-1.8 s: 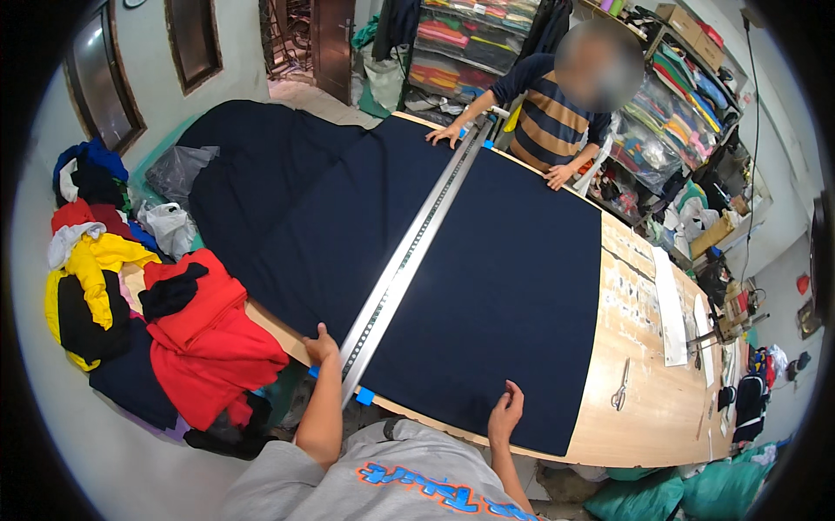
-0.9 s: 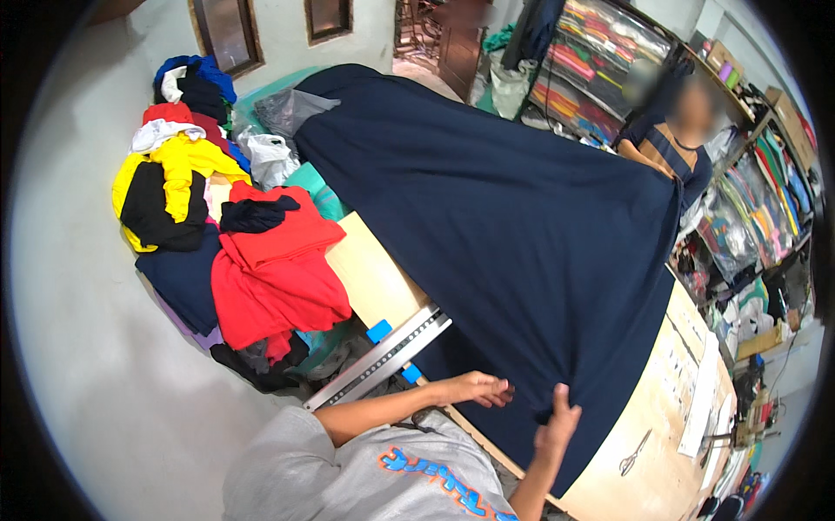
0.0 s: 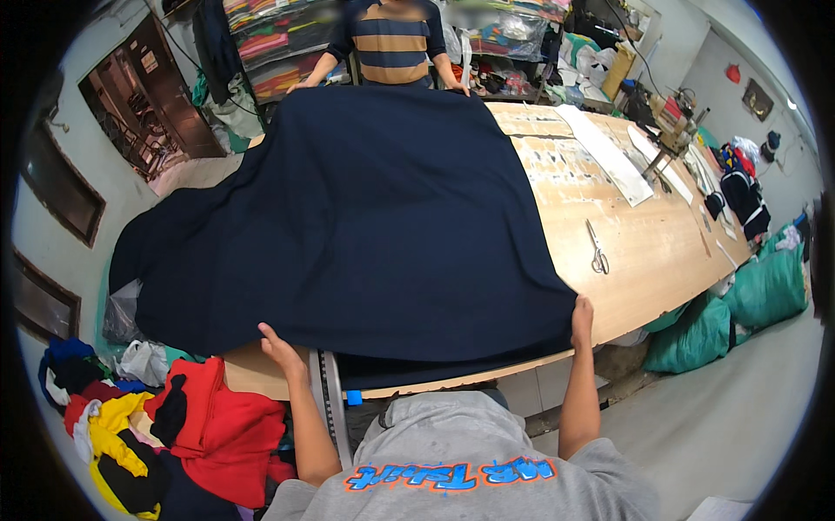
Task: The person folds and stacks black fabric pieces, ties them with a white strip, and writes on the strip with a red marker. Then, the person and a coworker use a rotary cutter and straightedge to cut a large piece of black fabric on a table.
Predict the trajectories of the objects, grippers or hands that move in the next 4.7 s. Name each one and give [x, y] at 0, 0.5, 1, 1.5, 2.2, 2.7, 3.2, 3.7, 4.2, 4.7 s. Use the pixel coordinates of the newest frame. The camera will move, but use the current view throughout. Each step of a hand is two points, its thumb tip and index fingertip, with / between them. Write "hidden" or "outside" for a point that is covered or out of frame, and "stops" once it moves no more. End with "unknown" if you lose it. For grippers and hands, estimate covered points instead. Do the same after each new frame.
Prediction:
large dark navy fabric: [359, 221] [373, 234] [386, 252] [386, 261] [360, 285] [360, 280] [377, 274] [382, 274] [378, 278] [388, 260]
left hand: [260, 327]/[275, 327] [274, 371]/[287, 372] [262, 362]/[273, 362] [270, 371]/[281, 370] [277, 374]/[283, 372] [285, 381]/[293, 382] [281, 382]/[287, 382] [273, 379]/[281, 381] [279, 383]/[285, 386] [278, 387]/[281, 389]
right hand: [581, 296]/[574, 303] [573, 326]/[572, 332] [579, 326]/[580, 329] [588, 329]/[589, 334] [581, 329]/[585, 333] [577, 333]/[580, 338] [578, 333]/[581, 336] [582, 326]/[585, 329] [579, 334]/[582, 338] [579, 337]/[582, 338]

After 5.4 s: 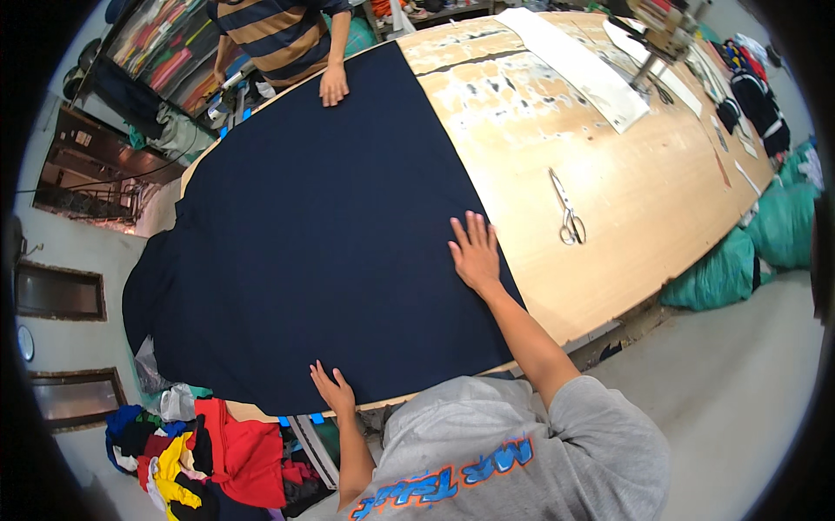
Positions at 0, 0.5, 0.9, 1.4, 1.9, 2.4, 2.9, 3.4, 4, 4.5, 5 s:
large dark navy fabric: [320, 241] [320, 241] [320, 241] [320, 241] [320, 241] [320, 241] [320, 241] [320, 241] [320, 241] [194, 311] [233, 282]
long metal straightedge rail: [311, 443] [311, 443] [311, 443] [311, 443] [311, 443] [311, 443] [301, 429] [260, 302] [259, 307] [310, 418] [310, 418]
electric rotary cutter with blue and white handle: [228, 94] [228, 94] [228, 94] [216, 378] [240, 432] [163, 317] [101, 303] [101, 303] [101, 303] [101, 303] hidden
left hand: [334, 369]/[316, 360] [333, 376]/[317, 365] [264, 368]/[260, 365] [273, 439]/[288, 430] [290, 457]/[307, 454] [224, 295]/[231, 274] [299, 423]/[297, 416] [310, 449]/[324, 449] [305, 450]/[307, 448] [263, 385]/[270, 389] [356, 387]/[362, 381]
right hand: [454, 243]/[459, 218] [413, 184]/[414, 161] [436, 158]/[439, 137] [482, 167]/[486, 154] [490, 295]/[486, 279] [447, 325]/[439, 302] [392, 362]/[382, 341] [315, 389]/[304, 369] [313, 370]/[301, 359] [376, 363]/[367, 352] [337, 363]/[344, 372]

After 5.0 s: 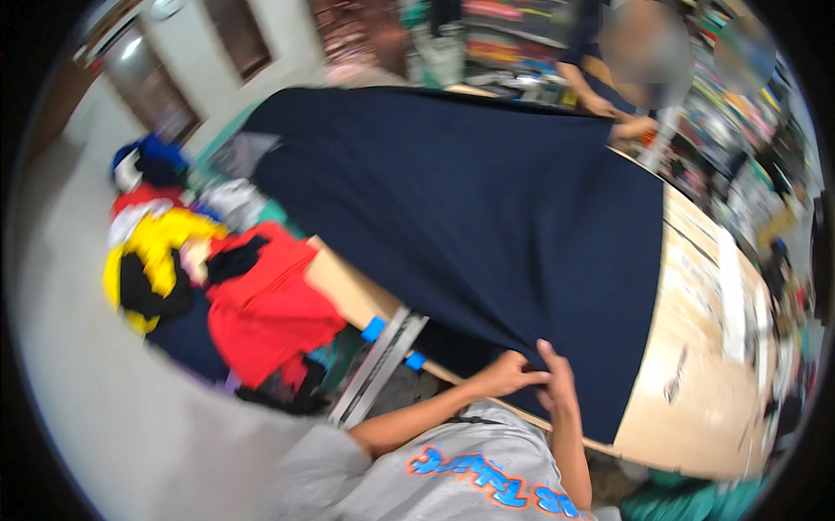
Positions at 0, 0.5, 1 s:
large dark navy fabric: [437, 195] [504, 219] [523, 237]
left hand: [548, 374]/[541, 372] [448, 265]/[461, 267] [506, 312]/[486, 340]
right hand: [557, 346]/[535, 355] [678, 408]/[671, 403] [689, 397]/[681, 390]

